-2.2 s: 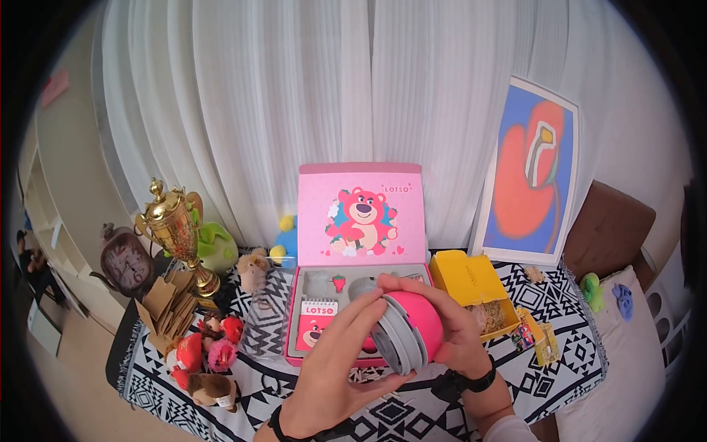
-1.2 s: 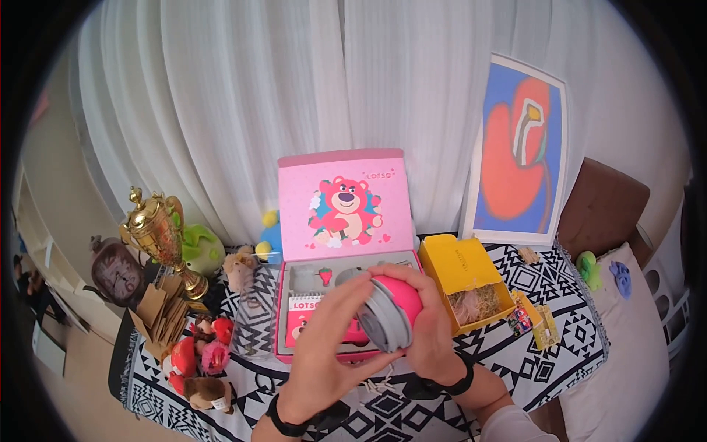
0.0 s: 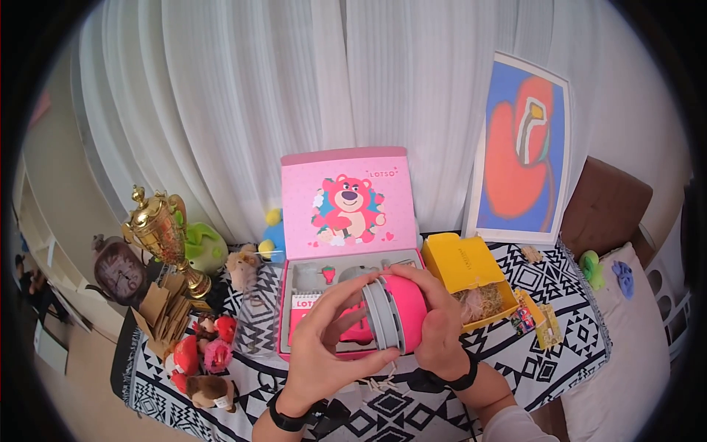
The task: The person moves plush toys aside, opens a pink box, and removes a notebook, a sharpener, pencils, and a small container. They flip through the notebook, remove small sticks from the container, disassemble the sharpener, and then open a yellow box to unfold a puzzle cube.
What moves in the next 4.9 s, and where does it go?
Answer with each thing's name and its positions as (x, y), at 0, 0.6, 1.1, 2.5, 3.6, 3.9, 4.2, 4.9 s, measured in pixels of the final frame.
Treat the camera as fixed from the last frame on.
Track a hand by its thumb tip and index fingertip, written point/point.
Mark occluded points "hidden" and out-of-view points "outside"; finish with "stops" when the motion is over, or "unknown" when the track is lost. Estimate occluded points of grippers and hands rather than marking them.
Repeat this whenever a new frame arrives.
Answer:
pink and gray round mini vacuum body: (395, 315) (394, 311) (407, 276) (415, 301) (373, 327) (364, 332) (385, 325) (380, 314)
pink round vacuum base with bristles: (356, 325) (356, 325) (356, 325) (396, 312) (350, 326) (344, 330) (359, 326) (354, 323)
left hand: (396, 352)/(367, 276) (398, 354)/(377, 276) (384, 330)/(345, 253) (398, 344)/(415, 304) (326, 293)/(361, 283) (332, 288)/(369, 293) (347, 328)/(351, 285) (361, 341)/(343, 288)
right hand: (429, 309)/(400, 267) (426, 293)/(394, 268) (425, 249)/(391, 252) (440, 257)/(388, 261) (370, 338)/(377, 280) (355, 365)/(359, 302) (392, 319)/(378, 283) (367, 348)/(363, 277)

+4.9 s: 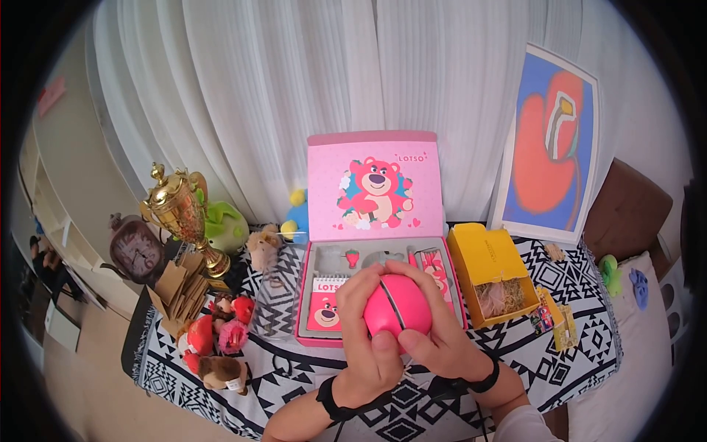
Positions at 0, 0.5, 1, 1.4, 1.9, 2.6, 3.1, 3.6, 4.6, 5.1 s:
pink and gray round mini vacuum body: (409, 303) (405, 311) (412, 313) (394, 317) (401, 317) (402, 316) (404, 314) (406, 323) (382, 296) (388, 277)
pink round vacuum base with bristles: (381, 311) (375, 307) (386, 314) (371, 315) (373, 316) (375, 317) (375, 315) (375, 320) (359, 301) (360, 291)
left hand: (389, 330)/(372, 273) (368, 295)/(381, 264) (392, 325)/(382, 271) (350, 289)/(383, 277) (357, 300)/(381, 275) (373, 331)/(376, 276) (376, 325)/(378, 276) (369, 319)/(383, 277) (338, 266)/(371, 264) (349, 257)/(379, 250)
right hand: (394, 338)/(394, 262) (379, 346)/(405, 265) (416, 309)/(406, 273) (373, 344)/(402, 273) (381, 345)/(403, 277) (393, 337)/(391, 274) (386, 342)/(401, 273) (396, 350)/(408, 277) (379, 309)/(383, 271) (377, 312)/(409, 237)

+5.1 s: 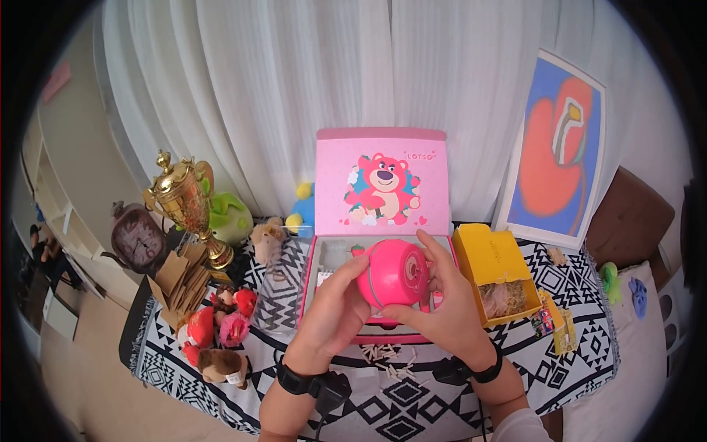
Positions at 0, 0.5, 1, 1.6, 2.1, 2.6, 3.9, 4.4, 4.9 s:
pink and gray round mini vacuum body: (398, 273) (402, 270) (427, 264) (420, 278) (412, 272) (390, 273) (383, 260) (372, 262) (370, 268)
pink round vacuum base with bristles: (369, 286) (375, 271) (410, 267) (410, 281) (399, 278) (378, 282) hidden hidden hidden
left hand: (360, 252)/(389, 245) (380, 268)/(377, 243) (421, 315)/(369, 230) (426, 324)/(392, 242) (413, 313)/(381, 241) (400, 307)/(372, 254) (358, 267)/(351, 254) (366, 254)/(352, 246) (351, 241)/(373, 252)
right hand: (386, 308)/(420, 234) (391, 303)/(416, 242) (458, 230)/(409, 236) (442, 237)/(393, 249) (435, 243)/(394, 256) (389, 279)/(414, 252) (382, 283)/(392, 240) (382, 286)/(375, 238) (377, 299)/(371, 241)

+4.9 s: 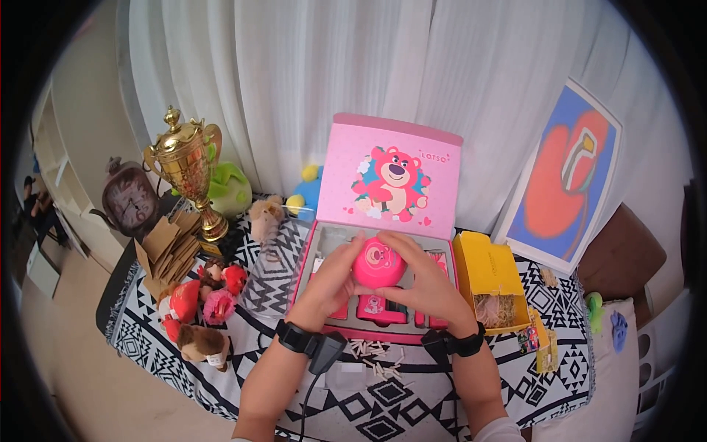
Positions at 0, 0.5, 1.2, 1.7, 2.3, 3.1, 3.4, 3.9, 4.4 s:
pink round vacuum base with bristles: hidden (366, 291) (370, 262) hidden hidden hidden hidden hidden hidden
left hand: (360, 231)/(379, 245) (347, 233)/(380, 239) (387, 264)/(374, 230) (366, 247)/(357, 239) (381, 285)/(378, 258) (384, 288)/(384, 264) (381, 285)/(380, 265) (379, 383)/(385, 335) (348, 391)/(346, 360)
right hand: (378, 294)/(381, 234) (386, 314)/(387, 233) (396, 260)/(393, 240) (387, 271)/(401, 237) (400, 277)/(393, 257) (398, 284)/(395, 264) (399, 287)/(395, 270) (415, 296)/(414, 275) (400, 421)/(394, 389)

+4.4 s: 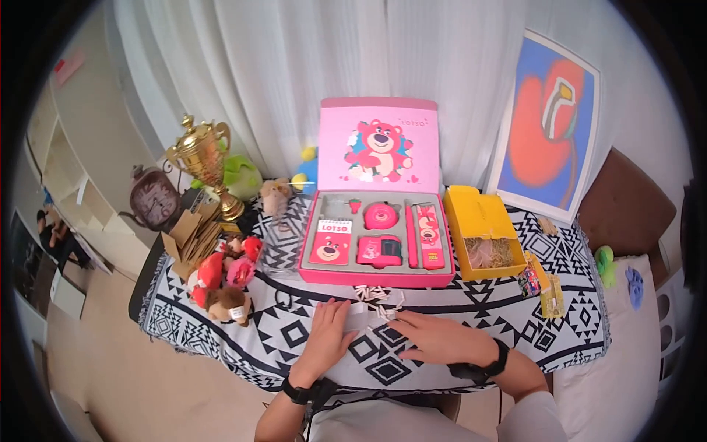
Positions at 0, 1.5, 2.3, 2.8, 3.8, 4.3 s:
small clear plastic container: (356, 316) (374, 327) (374, 332) (345, 317) (363, 325) (366, 329)
small white eraser stick: hidden hidden (422, 304) (369, 323) (362, 334) (359, 339)
left hand: (355, 334)/(350, 303) (375, 338)/(376, 306) (370, 349)/(373, 317) (344, 333)/(336, 301) (356, 345)/(360, 308) (361, 347)/(362, 311)
right hand: (402, 357)/(394, 325) (423, 311)/(414, 300) (428, 311)/(426, 301) (377, 335)/(378, 323) (367, 351)/(362, 338) (418, 330)/(415, 319)

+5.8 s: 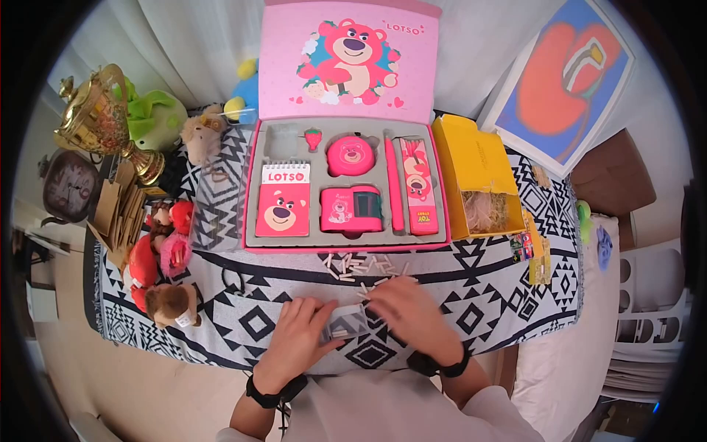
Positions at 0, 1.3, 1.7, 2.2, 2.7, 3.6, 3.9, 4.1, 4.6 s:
small white eraser stick: hidden hidden hidden (362, 297) (350, 329) hidden hidden hidden hidden
small white eraser stick: hidden hidden hidden (377, 291) (369, 292) (351, 316) hidden hidden hidden
left hand: (336, 342)/(336, 302) (330, 317)/(332, 304) (358, 296)/(365, 284) (351, 305)/(347, 297) (344, 338)/(337, 333) (345, 348)/(341, 328) (342, 348)/(336, 323) stops
right hand: (377, 309)/(375, 299) (364, 341)/(350, 330) (380, 300)/(376, 288) (377, 298)/(379, 286) (379, 297)/(382, 288) (361, 316)/(362, 310) (355, 331)/(354, 327) (361, 337)/(354, 331) (357, 331)/(353, 322)

